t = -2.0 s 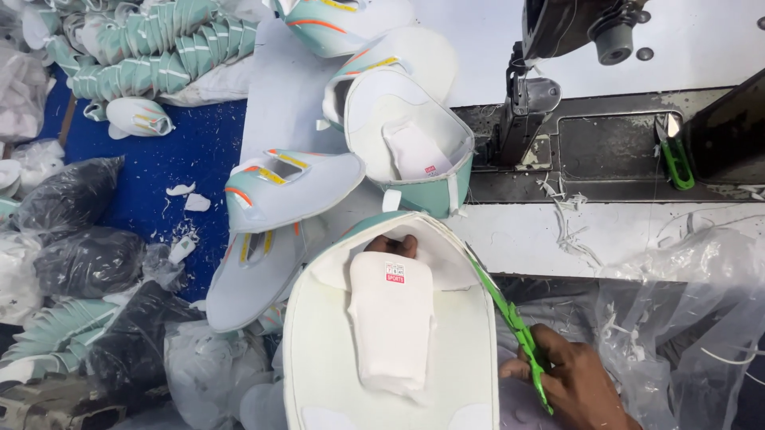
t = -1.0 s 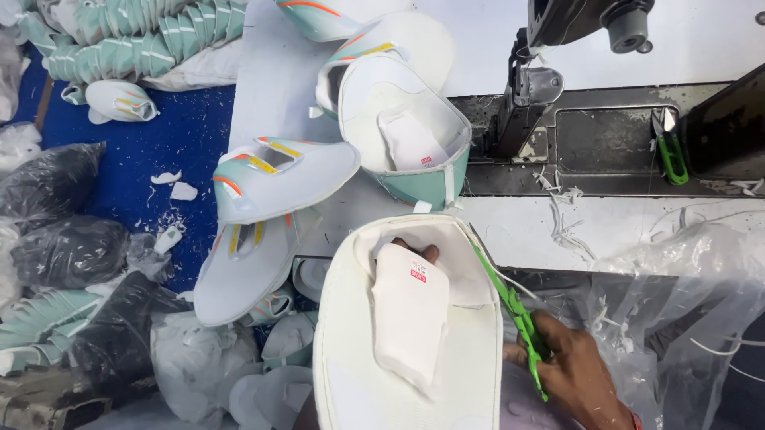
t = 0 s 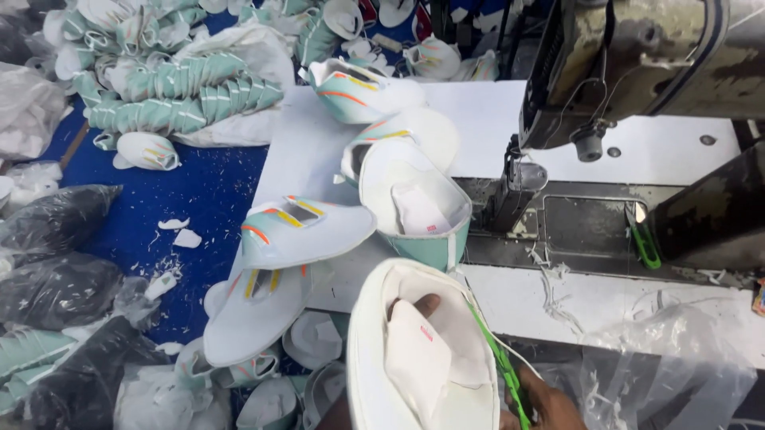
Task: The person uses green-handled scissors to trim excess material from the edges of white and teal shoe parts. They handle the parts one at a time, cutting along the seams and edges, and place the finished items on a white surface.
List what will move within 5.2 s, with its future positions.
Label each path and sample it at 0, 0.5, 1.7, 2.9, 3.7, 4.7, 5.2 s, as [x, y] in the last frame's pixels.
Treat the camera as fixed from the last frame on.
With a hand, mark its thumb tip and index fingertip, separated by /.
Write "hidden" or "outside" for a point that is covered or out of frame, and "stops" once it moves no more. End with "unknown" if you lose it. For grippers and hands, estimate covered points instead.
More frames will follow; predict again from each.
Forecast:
green-handled scissors: [502, 361] [504, 344] [501, 357] [501, 303] [493, 297] [479, 264] [480, 287]
white and teal shoe upper: hidden hidden hidden hidden [404, 291] [368, 316] [134, 276]
right hand: [497, 412]/[509, 379] [503, 381]/[506, 373] [490, 399]/[509, 404] [482, 355]/[533, 331] [481, 347]/[503, 351] [462, 293]/[471, 301] [462, 311]/[473, 315]

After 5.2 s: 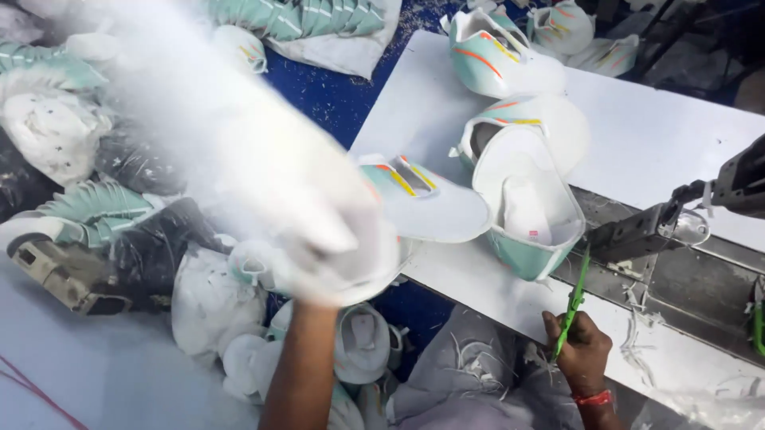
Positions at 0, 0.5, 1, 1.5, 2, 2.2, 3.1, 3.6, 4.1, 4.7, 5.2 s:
green-handled scissors: [575, 301] [569, 293] [547, 329] [473, 344] [436, 322] [432, 326] [578, 327] [627, 321] [655, 304] [572, 364] [586, 359]
white and teal shoe upper: [362, 242] [362, 242] [313, 239] [370, 241] [387, 243] [392, 228] [595, 317] [526, 286] [498, 317] [492, 242] [517, 269]
white and teal shoe upper: [421, 201] [421, 201] [422, 264] [432, 325] stops
left hand: [354, 232]/[352, 190] [346, 290]/[385, 307] [342, 302]/[338, 246] [355, 318]/[374, 262] [372, 326]/[400, 269] [357, 317]/[378, 261] [499, 398]/[529, 387] [464, 335]/[439, 283] [453, 342]/[454, 294] [460, 282]/[448, 238] [493, 294]/[482, 248]
right hand: [547, 318]/[556, 325] [543, 311]/[552, 322] [534, 351]/[543, 360] [488, 404]/[510, 360] [452, 373]/[473, 312] [457, 346]/[472, 330] [572, 329]/[579, 310] [590, 385]/[552, 317] [580, 345]/[575, 318] [567, 408]/[601, 398] [566, 393]/[617, 392]

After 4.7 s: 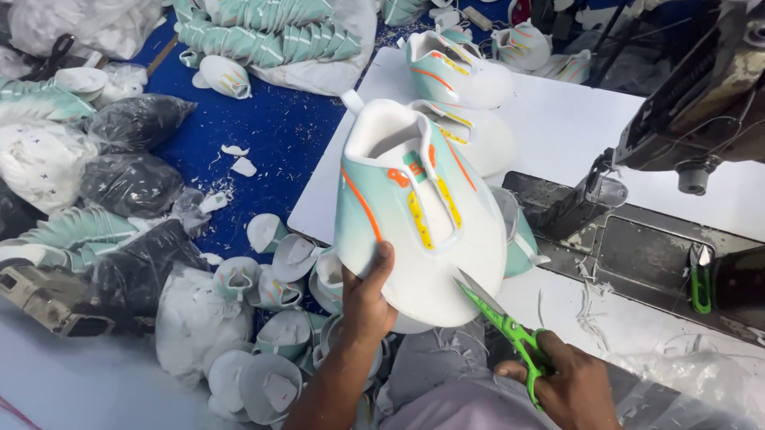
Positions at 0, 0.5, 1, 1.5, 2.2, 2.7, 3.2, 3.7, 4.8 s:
green-handled scissors: [512, 330] [521, 322] [520, 324] [515, 327] [521, 321] [520, 324] [541, 344] [590, 318] [551, 317]
white and teal shoe upper: [421, 215] [442, 236] [449, 246] [450, 240] [443, 233] [446, 234] [439, 235] [463, 254] [470, 273]
left hand: [387, 247]/[381, 214] [411, 253]/[411, 220] [416, 253]/[423, 225] [421, 256]/[420, 225] [416, 258]/[414, 223] [429, 276]/[416, 237] [423, 263]/[420, 232] [454, 286]/[457, 262] [443, 278]/[448, 251]
right hand: [507, 368]/[539, 358] [503, 354]/[549, 350] [508, 355]/[549, 354] [497, 362]/[544, 354] [500, 363]/[545, 360] [497, 357]/[539, 355] [520, 373]/[539, 373] [527, 340]/[538, 333] [538, 345]/[587, 346]

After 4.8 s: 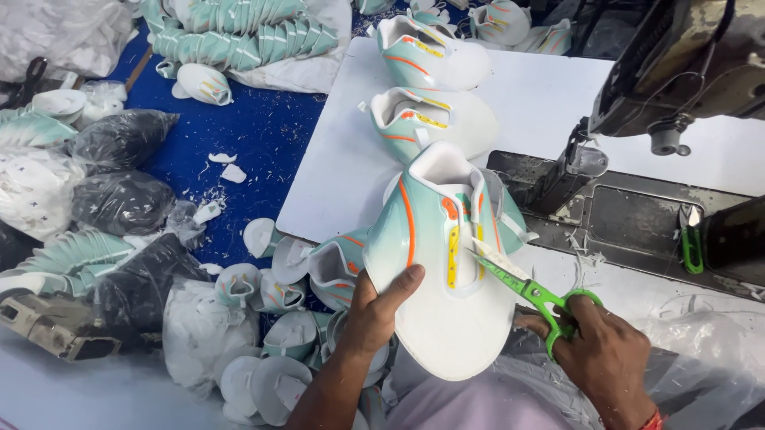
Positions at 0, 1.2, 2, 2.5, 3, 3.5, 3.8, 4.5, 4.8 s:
green-handled scissors: [534, 294] [521, 291] [565, 313] [586, 268] [627, 275] [638, 275] [638, 273] [592, 308] [597, 307]
white and teal shoe upper: [445, 260] [448, 266] [444, 262] [439, 232] [500, 289] [502, 290] [503, 295] [488, 285] [474, 269]
left hand: [417, 269]/[423, 240] [426, 275]/[428, 247] [417, 293]/[417, 270] [385, 237]/[391, 221] [441, 292]/[444, 282] [431, 261]/[416, 222] [462, 241]/[450, 200] [466, 238]/[475, 205] [440, 226]/[450, 198]
right hand: [523, 323]/[571, 318] [508, 318]/[554, 324] [543, 319]/[540, 303] [539, 312]/[549, 306] [564, 321]/[558, 278] [550, 320]/[551, 277] [550, 326]/[550, 279] [513, 349]/[520, 307] [516, 342]/[531, 333]

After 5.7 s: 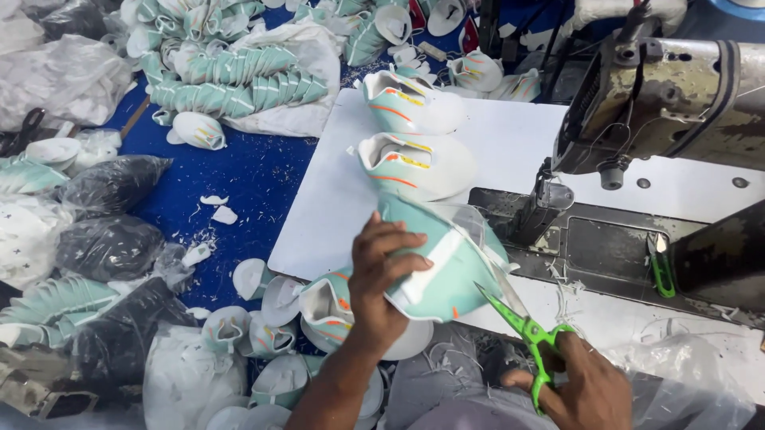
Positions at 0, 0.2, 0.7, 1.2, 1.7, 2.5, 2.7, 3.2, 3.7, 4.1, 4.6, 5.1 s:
white and teal shoe upper: [436, 260] [444, 269] [446, 270] [447, 270] [447, 272] [446, 278] [436, 275] [437, 274] [450, 287] [460, 291] [471, 288] [484, 314]
left hand: [434, 273]/[425, 266] [444, 284]/[436, 279] [451, 288]/[439, 283] [451, 289]/[438, 282] [452, 294]/[439, 285] [465, 313]/[448, 298] [463, 315]/[454, 304] [463, 318]/[467, 318] [463, 342]/[467, 347] [464, 345]/[468, 343] [489, 376]/[490, 381] [488, 387]/[491, 392]
right hand: [504, 377]/[555, 355] [499, 369]/[552, 350] [506, 372]/[556, 354] [509, 371]/[560, 355] [502, 375]/[553, 357] [512, 374]/[558, 363] [513, 376]/[563, 363] [517, 368]/[567, 366] [521, 397]/[545, 370] [523, 386]/[536, 373] [519, 387]/[564, 361] [527, 377]/[540, 366]

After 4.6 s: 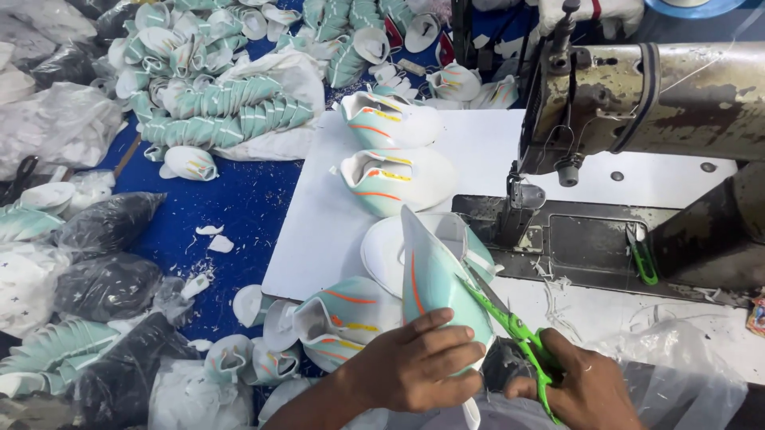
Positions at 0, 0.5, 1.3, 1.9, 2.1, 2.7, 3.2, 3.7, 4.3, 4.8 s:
green-handled scissors: [516, 330] [514, 328] [540, 303] [597, 307] [556, 317] [492, 334] [494, 326] [488, 335] [485, 341] [484, 346]
white and teal shoe upper: [442, 293] [456, 317] [434, 324] [473, 280] [440, 252] [416, 244] [421, 241] [417, 240] [425, 242] [428, 246]
left hand: [464, 377]/[465, 382] [464, 388]/[466, 392] [369, 245]/[403, 238] [411, 287]/[427, 268] [397, 280]/[402, 257] [383, 297]/[380, 267] [390, 288]/[382, 257] [393, 292]/[378, 261] [403, 297]/[392, 270] [400, 296]/[390, 267]
right hand: [503, 387]/[545, 358] [509, 377]/[523, 365] [488, 354]/[485, 334] [516, 330]/[520, 318] [523, 342]/[535, 344] [479, 375]/[519, 378] [497, 361]/[524, 366] [475, 380]/[513, 360] [473, 380]/[513, 366] [473, 383]/[506, 387]

